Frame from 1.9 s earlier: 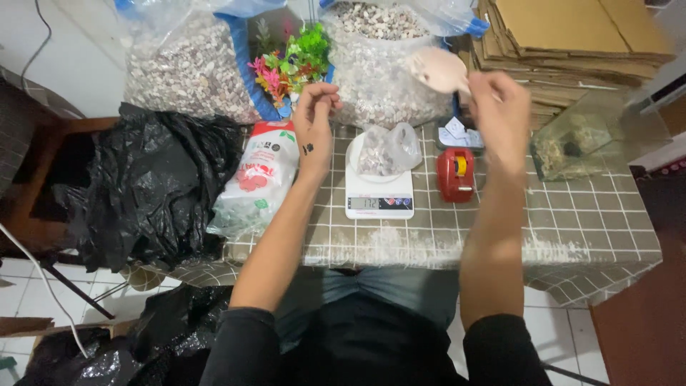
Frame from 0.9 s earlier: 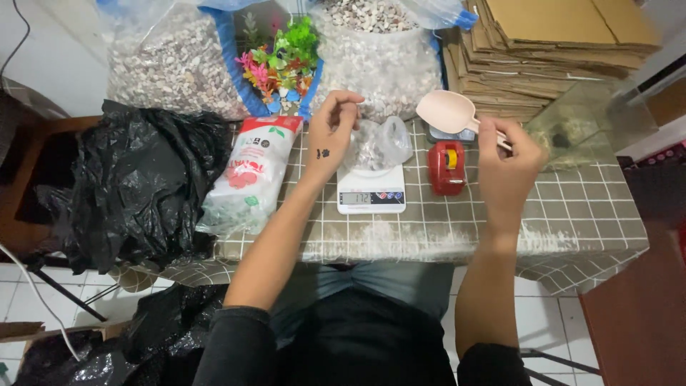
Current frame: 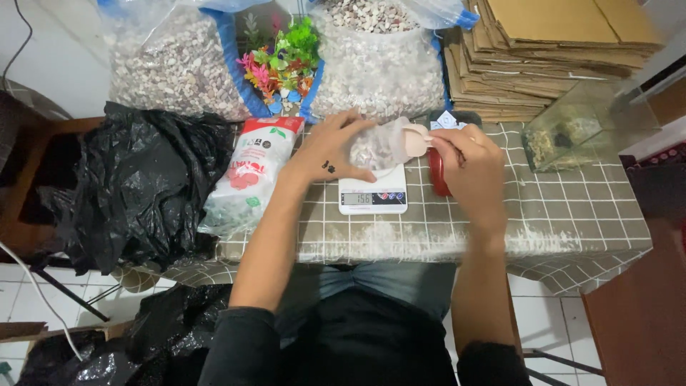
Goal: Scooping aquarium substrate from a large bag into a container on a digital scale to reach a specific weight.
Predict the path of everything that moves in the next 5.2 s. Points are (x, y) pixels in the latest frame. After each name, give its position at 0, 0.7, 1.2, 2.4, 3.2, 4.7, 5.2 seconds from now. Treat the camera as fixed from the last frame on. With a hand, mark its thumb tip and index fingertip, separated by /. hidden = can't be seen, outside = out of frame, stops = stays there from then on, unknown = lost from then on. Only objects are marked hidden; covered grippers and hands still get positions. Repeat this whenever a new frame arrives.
pale pink plastic scoop: (420, 140) (408, 137) (425, 134) (448, 101) (432, 38) (409, 145) (423, 140)
left hand: (379, 185)/(375, 126) (378, 159)/(371, 124) (385, 142)/(414, 123) (306, 103)/(310, 91) (330, 103)/(343, 93) (378, 167)/(378, 131) (374, 153)/(404, 140)
right hand: (434, 138)/(432, 138) (428, 132)/(417, 136) (451, 131)/(441, 135) (479, 99)/(472, 108) (461, 50)/(460, 43) (428, 133)/(422, 139) (454, 135)/(445, 138)

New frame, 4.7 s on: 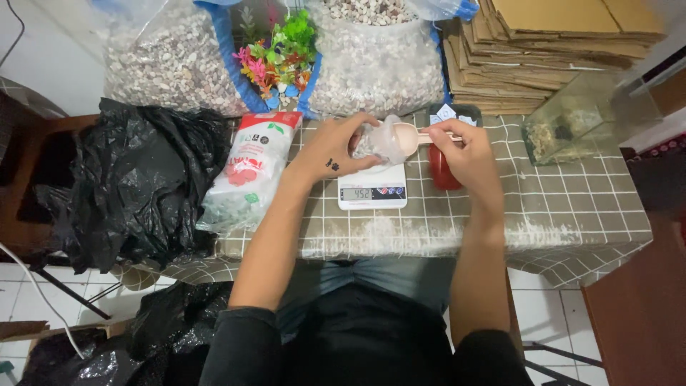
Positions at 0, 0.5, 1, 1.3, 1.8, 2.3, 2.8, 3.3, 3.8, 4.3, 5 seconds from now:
pale pink plastic scoop: (409, 138) (424, 134) (442, 126) (444, 129) (440, 114) (427, 137) (437, 132) (434, 133) (433, 136) (432, 138) (442, 84)
left hand: (378, 161)/(378, 125) (374, 148)/(404, 134) (344, 113)/(364, 112) (316, 90)/(327, 89) (309, 93)/(314, 86) (309, 92)/(314, 84) (309, 94)/(314, 86) (311, 93)/(316, 87) (311, 93)/(316, 86) (312, 93)/(317, 87) (319, 86)/(326, 82)
right hand: (429, 127)/(423, 132) (455, 128)/(446, 131) (477, 123)/(468, 128) (486, 129)/(472, 132) (480, 110)/(472, 117) (459, 132)/(454, 134) (471, 129)/(465, 132) (467, 130)/(462, 133) (467, 133)/(463, 135) (465, 136)/(461, 138) (477, 82)/(467, 90)

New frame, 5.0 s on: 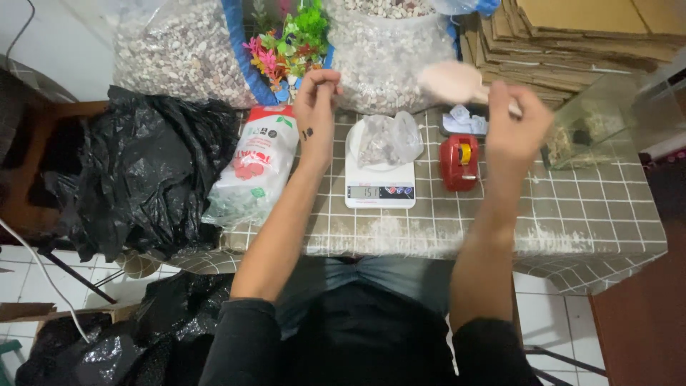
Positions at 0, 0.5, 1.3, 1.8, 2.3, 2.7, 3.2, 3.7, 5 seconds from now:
pale pink plastic scoop: (457, 85) (447, 9) (473, 93) (471, 91) (473, 100) (475, 97) (451, 108) (447, 25) (439, 11)
small clear plastic bag of gravel: (389, 142) (389, 142) (377, 122) (384, 132) (392, 139) stops
left hand: (330, 83)/(338, 79) (352, 72)/(363, 70) (377, 90)/(377, 99) (398, 113)/(393, 113) (372, 93)/(379, 94) (376, 95)/(382, 98) (396, 106)/(386, 123) (387, 50)/(392, 34) (371, 48)/(384, 30)
right hand: (493, 84)/(483, 92) (461, 28)/(464, 12) (514, 104)/(515, 98) (511, 103)/(510, 98) (520, 101)/(529, 95) (525, 100)/(520, 99) (509, 103)/(496, 98) (492, 15)/(487, 16) (482, 16)/(476, 17)

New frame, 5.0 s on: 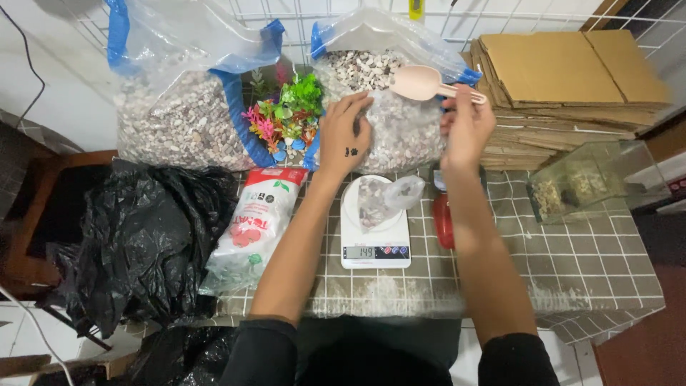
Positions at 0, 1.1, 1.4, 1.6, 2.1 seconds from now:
pale pink plastic scoop: (423, 84) (447, 189) (468, 171) (455, 165) (406, 168)
left hand: (361, 119)/(373, 102) (326, 151)/(338, 140) (323, 153)/(337, 144) (325, 152)/(339, 145) (375, 169)/(382, 140)
right hand: (463, 90)/(458, 88) (497, 182)/(487, 183) (528, 174)/(513, 173) (512, 168)/(499, 165) (452, 150)/(436, 145)

